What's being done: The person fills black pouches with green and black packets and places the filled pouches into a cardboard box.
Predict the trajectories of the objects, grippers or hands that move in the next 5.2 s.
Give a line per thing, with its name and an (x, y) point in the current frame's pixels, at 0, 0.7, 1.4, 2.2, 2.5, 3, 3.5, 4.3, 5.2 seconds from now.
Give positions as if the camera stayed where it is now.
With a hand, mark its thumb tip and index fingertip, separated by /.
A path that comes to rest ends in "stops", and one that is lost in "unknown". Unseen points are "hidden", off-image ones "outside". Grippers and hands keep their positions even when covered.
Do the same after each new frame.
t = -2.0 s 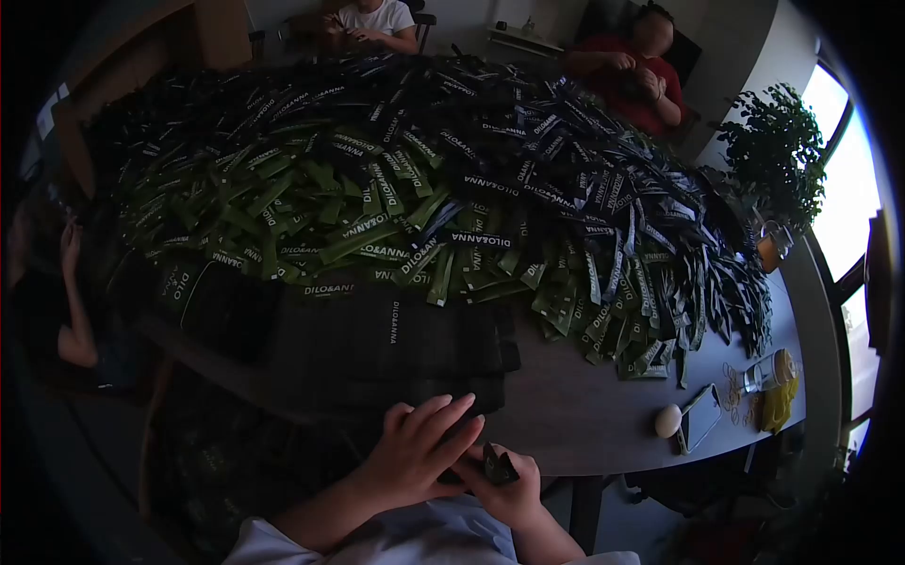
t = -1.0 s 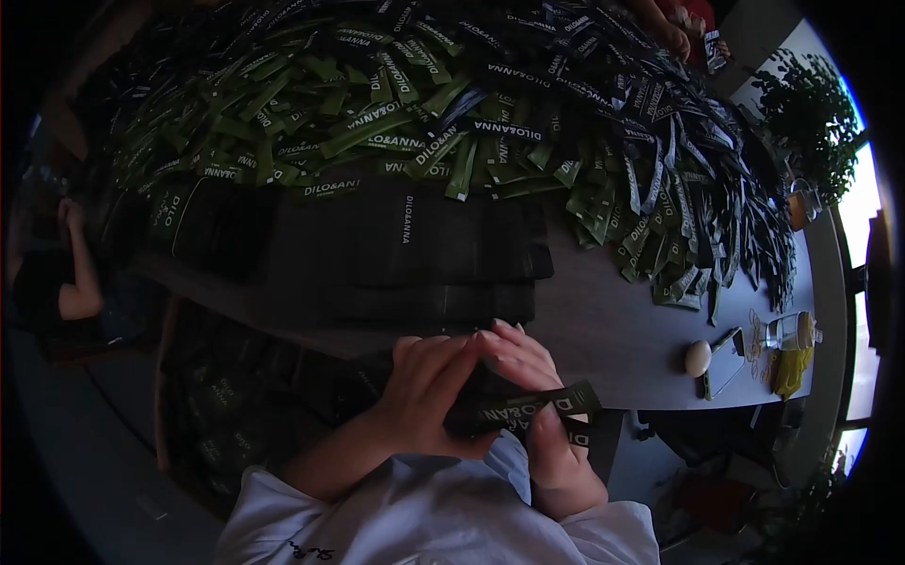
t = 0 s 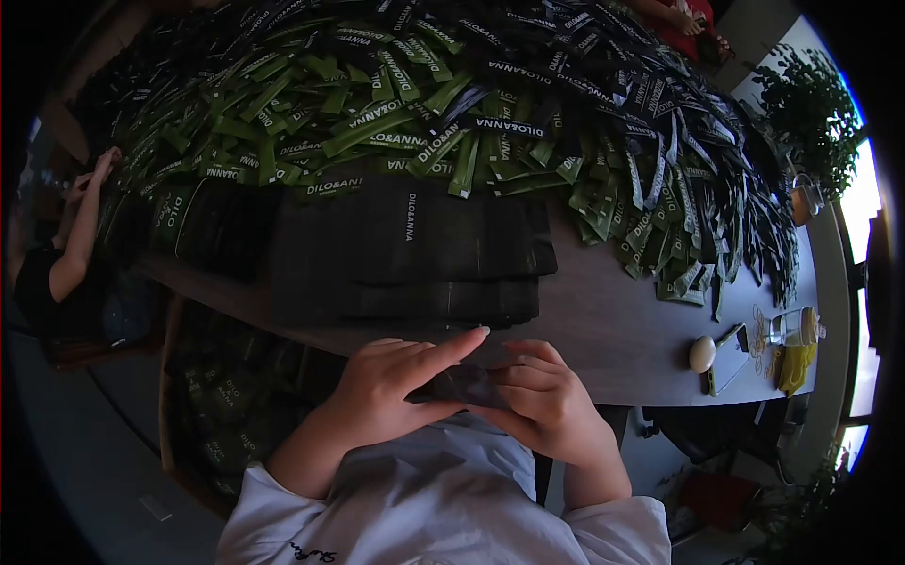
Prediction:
black pouch: (464, 387) (422, 407) hidden hidden hidden hidden hidden hidden hidden
black pouch: (450, 237) (450, 237) (450, 237) (450, 237) (443, 247) (457, 257) (470, 319) (473, 420) (471, 388)
bunch of green and black packets: hidden hidden hidden (619, 131) (679, 220) (633, 358) (633, 365) (543, 419) (518, 387)
left hand: (460, 408)/(480, 327) (411, 408)/(426, 387) (225, 380)/(224, 385) (470, 297)/(467, 265) (436, 254)/(429, 243) (475, 300)/(474, 287) (482, 381)/(487, 373) (495, 451)/(519, 365) (489, 427)/(452, 318)
right hand: (482, 417)/(489, 394) (443, 413)/(447, 392) (603, 319)/(595, 318) (644, 126)/(643, 115) (721, 217)/(715, 202) (636, 341)/(632, 328) (618, 365)/(601, 369) (481, 415)/(500, 403) (492, 399)/(565, 307)

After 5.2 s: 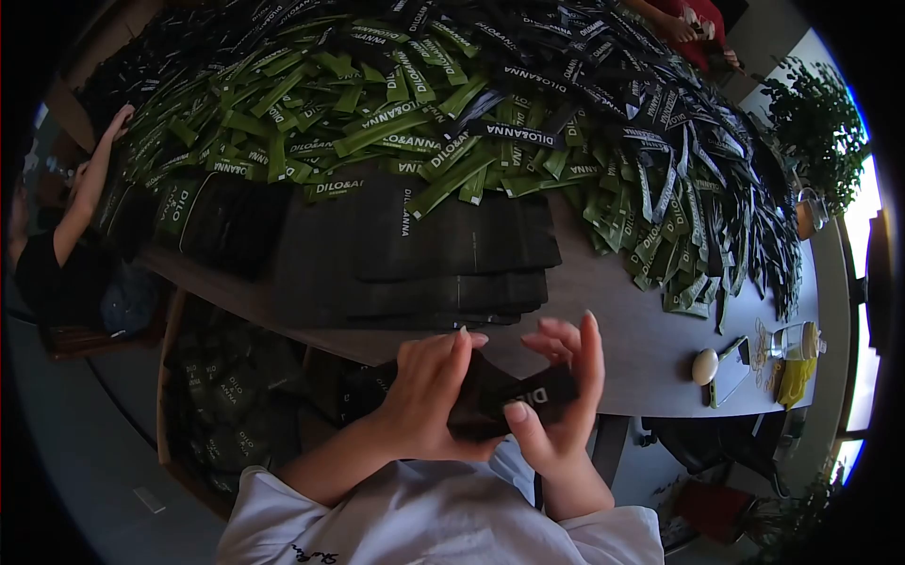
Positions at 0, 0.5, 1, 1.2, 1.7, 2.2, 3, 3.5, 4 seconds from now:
black pouch: (478, 395) (469, 384) (471, 389) (476, 388) (379, 419) hidden hidden hidden hidden
black pouch: (455, 236) (455, 236) (455, 236) (455, 236) (455, 236) (455, 236) (459, 249) (448, 295) (446, 349)
bunch of green and black packets: hidden hidden hidden hidden hidden (521, 106) (644, 308) (652, 343) (548, 397)
left hand: (495, 435)/(466, 327) (464, 420)/(463, 305) (464, 410)/(481, 327) (485, 398)/(476, 324) (321, 401)/(326, 394) (211, 409)/(182, 383) (471, 288)/(463, 262) (459, 342)/(495, 296) (515, 426)/(548, 348)
right hand: (502, 409)/(578, 319) (491, 416)/(505, 388) (495, 417)/(491, 391) (501, 385)/(518, 360) (422, 382)/(416, 354) (504, 118)/(517, 112) (640, 285)/(639, 278) (634, 331)/(623, 344) (511, 403)/(526, 371)

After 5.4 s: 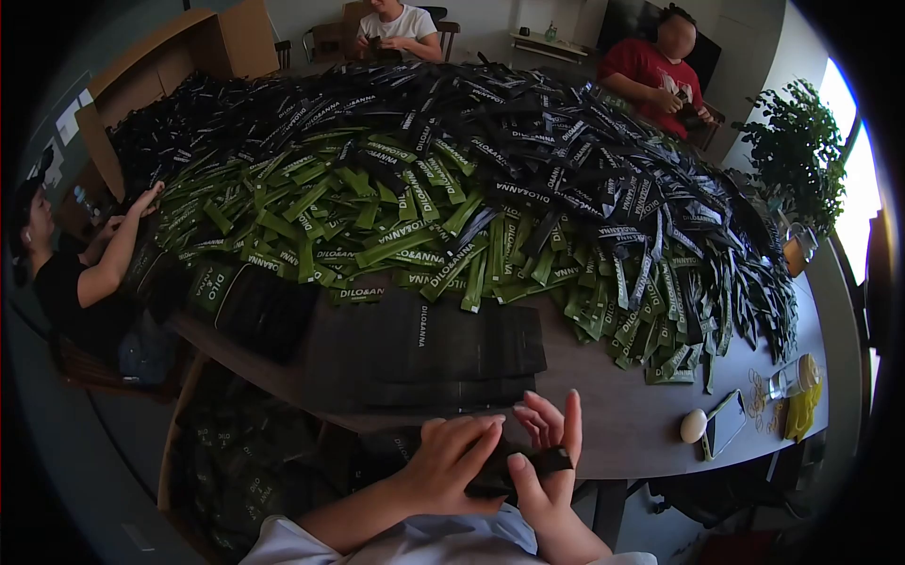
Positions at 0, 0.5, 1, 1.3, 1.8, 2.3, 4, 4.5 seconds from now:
black pouch: (491, 466) (473, 455) (475, 453) (470, 468) (394, 498) hidden hidden hidden
left hand: (499, 493)/(495, 422) (481, 484)/(482, 394) (476, 472)/(483, 403) (468, 473)/(464, 458) (371, 481)/(379, 470) (192, 472)/(182, 458) (287, 508)/(258, 498) (289, 521)/(271, 506)
right hand: (518, 455)/(563, 395) (500, 478)/(497, 461) (493, 463)/(506, 440) (488, 474)/(494, 462) (414, 485)/(407, 468) (469, 426)/(470, 417) (383, 415)/(397, 414) (511, 376)/(505, 374)

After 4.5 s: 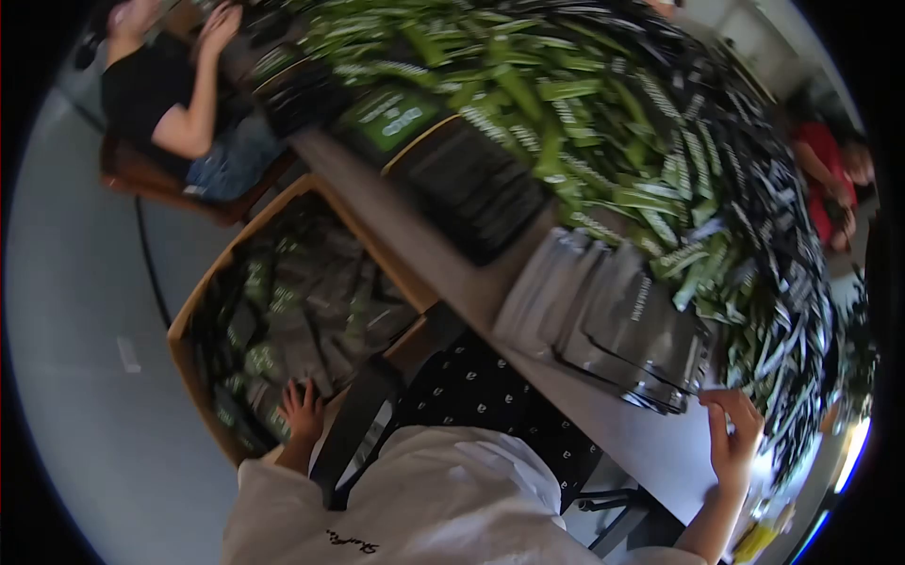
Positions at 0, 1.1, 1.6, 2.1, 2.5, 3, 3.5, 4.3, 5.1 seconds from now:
black pouch: (651, 325) (651, 325) (651, 325) (651, 325) (651, 325) (650, 337) (642, 424) (605, 473) (615, 466)
bunch of green and black packets: hidden hidden hidden (785, 297) (738, 456) (702, 486) (703, 472) (655, 495) (683, 493)
left hand: (319, 403)/(307, 380) (314, 403)/(287, 378) (329, 374)/(313, 353) (345, 323)/(330, 294) (643, 397)/(679, 380) (644, 385)/(656, 375) (622, 475)/(636, 467) (607, 494)/(665, 458) (617, 501)/(669, 434)
right hand: (713, 405)/(709, 400) (736, 292)/(733, 274) (745, 308)/(745, 290) (779, 289)/(786, 287) (766, 443)/(780, 419) (701, 475)/(700, 469) (685, 472)/(685, 464) (632, 497)/(644, 490) (688, 490)/(697, 454)

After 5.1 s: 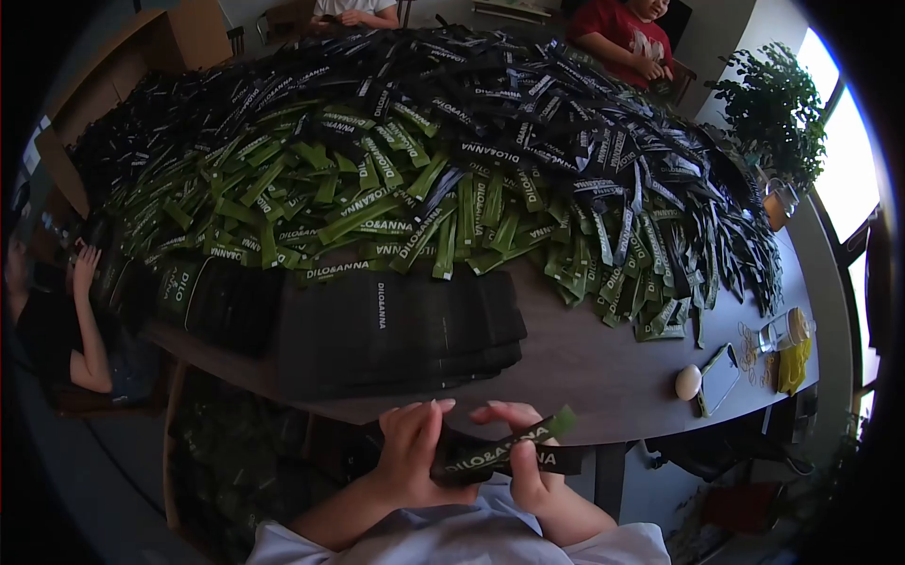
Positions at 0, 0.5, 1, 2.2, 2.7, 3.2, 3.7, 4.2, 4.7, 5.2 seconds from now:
black pouch: (424, 316) (424, 316) (424, 316) (424, 316) (424, 316) (424, 316) (431, 326) (425, 328) (450, 349) (464, 403)
bunch of green and black packets: hidden hidden hidden hidden hidden (447, 179) (622, 356) (652, 396) (625, 420) (577, 406)
left hand: (480, 482)/(436, 406) (477, 480)/(450, 396) (450, 456)/(435, 383) (232, 466)/(205, 442) (372, 398)/(369, 373) (417, 373)/(410, 342) (410, 369)/(407, 346) (402, 375)/(407, 346) (426, 403)/(450, 366) (465, 453)/(491, 430)
right hand: (517, 446)/(497, 406) (460, 477)/(457, 456) (465, 444)/(472, 417) (507, 223)/(489, 209) (442, 212)/(433, 199) (438, 187)/(444, 175) (657, 397)/(668, 397) (684, 364)/(677, 375) (646, 414)/(633, 402) (534, 417)/(557, 403)

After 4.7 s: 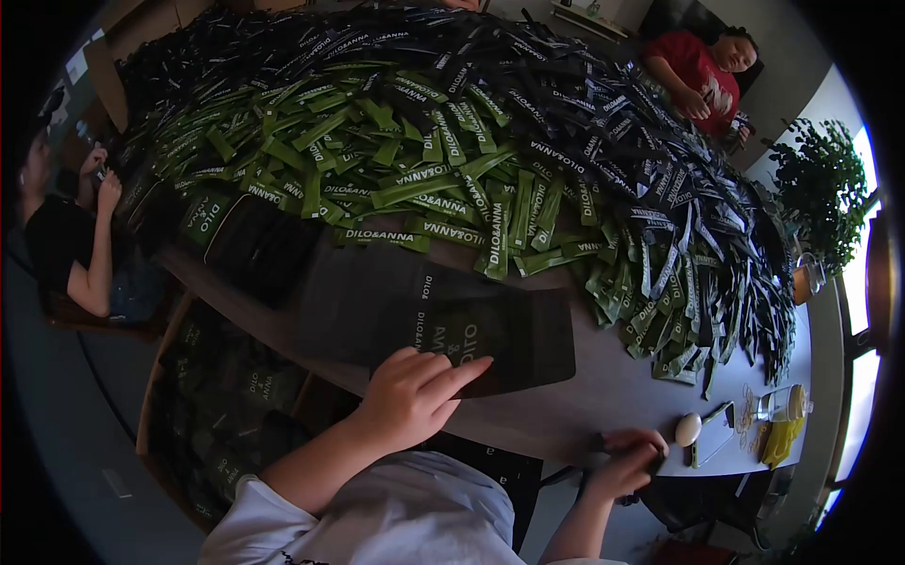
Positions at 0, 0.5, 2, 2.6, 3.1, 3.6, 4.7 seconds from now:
black pouch: (478, 343) (477, 400) (464, 449) (455, 449) (443, 449) (450, 448) hidden
bunch of green and black packets: (629, 452) (589, 428) (529, 454) hidden hidden hidden hidden
left hand: (446, 394)/(483, 361) (470, 451)/(504, 434) (471, 483)/(459, 400) (465, 478)/(455, 386) (440, 462)/(448, 371) (430, 454)/(430, 448) (286, 375)/(289, 359)
right hand: (651, 450)/(640, 436) (545, 429)/(570, 421) (563, 450)/(526, 443) (463, 471)/(477, 437) (460, 473)/(461, 458) (449, 455)/(457, 445) (581, 325)/(570, 317)

